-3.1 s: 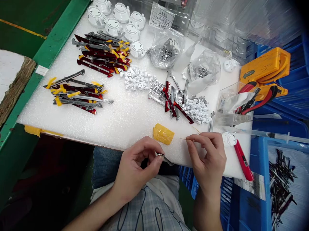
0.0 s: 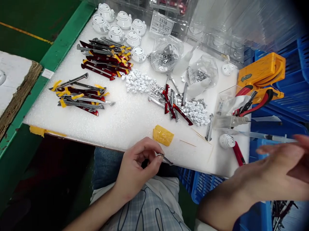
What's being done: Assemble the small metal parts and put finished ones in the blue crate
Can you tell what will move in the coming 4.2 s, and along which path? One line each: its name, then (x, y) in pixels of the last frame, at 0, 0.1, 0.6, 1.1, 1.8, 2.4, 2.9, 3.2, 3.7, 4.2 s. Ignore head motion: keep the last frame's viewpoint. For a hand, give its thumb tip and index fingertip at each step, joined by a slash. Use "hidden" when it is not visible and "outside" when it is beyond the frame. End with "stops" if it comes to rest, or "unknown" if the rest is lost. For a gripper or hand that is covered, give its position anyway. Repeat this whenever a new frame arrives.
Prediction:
dark slim metal part: (164, 158) (165, 159) (186, 169) (181, 176) (178, 171) (171, 170) (159, 162) (158, 160) stops
wooden toothpick: (188, 143) (188, 143) (188, 143) (188, 143) (188, 143) (188, 143) (191, 143) (179, 139) (169, 136) (181, 152)
left hand: (162, 156)/(162, 159) (162, 157)/(161, 160) (168, 171)/(169, 171) (180, 169)/(184, 175) (172, 162)/(178, 171) (166, 162)/(176, 173) (159, 157)/(167, 168) (160, 158)/(167, 167) (160, 157)/(167, 168) (159, 156)/(166, 164)
right hand: (285, 149)/(274, 144) (216, 153)/(219, 148) (177, 166)/(180, 169) (167, 169)/(166, 172) (179, 170)/(182, 173) (186, 164)/(184, 167) (191, 141)/(189, 144) (181, 139)/(177, 144) (171, 135)/(166, 138) (181, 147)/(179, 153)

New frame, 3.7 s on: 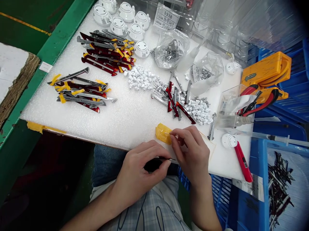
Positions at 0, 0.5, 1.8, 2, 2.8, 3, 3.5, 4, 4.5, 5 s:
wooden toothpick: (171, 134) (184, 151) (180, 157) (180, 157) (181, 156) (181, 155) (180, 156) (180, 157) (185, 140) (188, 140)
right hand: (173, 134)/(168, 137) (184, 146)/(182, 152) (179, 154)/(179, 160) (179, 154)/(179, 159) (180, 153)/(181, 159) (180, 153)/(179, 157) (180, 154)/(179, 159) (180, 155)/(180, 160) (191, 141)/(189, 141) (243, 116)/(240, 120)

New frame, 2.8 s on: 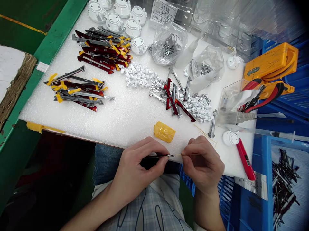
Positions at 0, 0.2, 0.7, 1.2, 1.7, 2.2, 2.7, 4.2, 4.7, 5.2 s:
wooden toothpick: (180, 155) (180, 153) (179, 154) (179, 155) (185, 137) stops
long thin metal needle: hidden hidden hidden hidden hidden (267, 118) hidden hidden hidden (284, 123)
left hand: (161, 152)/(168, 162) (160, 153)/(167, 161) (161, 153)/(167, 162) (160, 152)/(167, 160) (159, 152)/(167, 160) (160, 150)/(168, 160) (161, 152)/(169, 160) (161, 151)/(169, 160) (162, 157)/(172, 168) (162, 156)/(173, 167)
right hand: (180, 151)/(180, 158) (179, 151)/(178, 155) (179, 152)/(178, 157) (179, 153)/(178, 159) (190, 139)/(188, 139) (245, 112)/(242, 116) unknown

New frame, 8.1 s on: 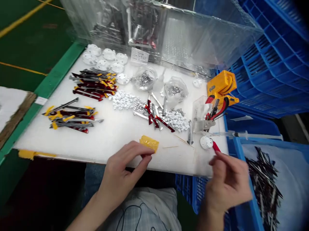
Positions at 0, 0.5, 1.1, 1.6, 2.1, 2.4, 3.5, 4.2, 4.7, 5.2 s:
red and silver metal strip: (141, 116) (140, 118) (141, 118) (146, 142) (139, 146) (136, 145) (126, 134) (133, 123) stops
dark red metal strip: hidden hidden hidden (157, 139) (151, 142) (160, 136) (168, 145) (158, 156) (139, 154) (136, 142)
left hand: (144, 151)/(153, 154) (133, 117)/(138, 118) (128, 114)/(132, 119) (129, 143)/(134, 148) (122, 149)/(127, 153) (122, 149)/(125, 153) (114, 139)/(116, 145) (152, 155)/(165, 150) (144, 150)/(152, 152) (137, 138)/(142, 149)
right hand: (218, 158)/(217, 155) (190, 151)/(186, 148) (190, 152)/(184, 149) (163, 155)/(157, 151) (163, 137)/(157, 136) (165, 134)/(160, 136) (165, 145)/(165, 148) (157, 162)/(155, 164) (161, 156)/(154, 154) (231, 132)/(223, 133)

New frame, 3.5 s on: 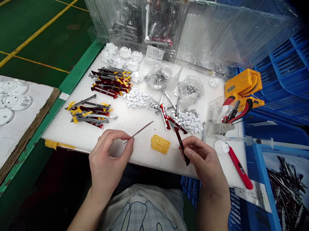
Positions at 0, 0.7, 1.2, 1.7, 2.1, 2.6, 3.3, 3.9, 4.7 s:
red and silver metal strip: (139, 132) (145, 121) stops
dark red metal strip: (182, 146) (171, 156) (152, 153) (148, 140) (144, 140) (137, 131) (133, 125) (138, 129) (140, 139)
white wiping cloth: (221, 113) (221, 113) (221, 113) (221, 113) hidden hidden hidden hidden (226, 109)
left hand: (128, 136)/(130, 142) (165, 155)/(179, 151) (157, 149)/(165, 152) (150, 136)/(154, 148) (148, 137)/(148, 146) (142, 130)/(140, 135) (137, 120)/(135, 126) (142, 127)/(140, 128) (145, 137)/(148, 140)
right hand: (179, 146)/(178, 149) (170, 163)/(167, 165) (174, 157)/(167, 154) (256, 138)/(246, 139) (251, 164)/(227, 163) (225, 158)/(212, 160) (189, 157)/(199, 149) (207, 164)/(202, 168) (230, 95)/(231, 106)

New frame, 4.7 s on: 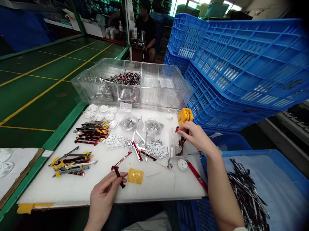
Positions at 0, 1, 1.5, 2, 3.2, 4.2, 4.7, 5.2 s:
dark red metal strip: (119, 176) (120, 177) (121, 176) (137, 187) (142, 203) (143, 210) stops
white wiping cloth: (180, 136) (164, 172) (153, 195) (164, 195) (166, 183) (159, 190) (160, 188) (160, 191)
left hand: (123, 174)/(126, 176) (124, 174)/(126, 177) (124, 175)/(126, 175) (141, 187)/(144, 193) (148, 203)/(145, 219) (147, 209)/(148, 225) (146, 211)/(145, 228) (146, 208)/(146, 225)

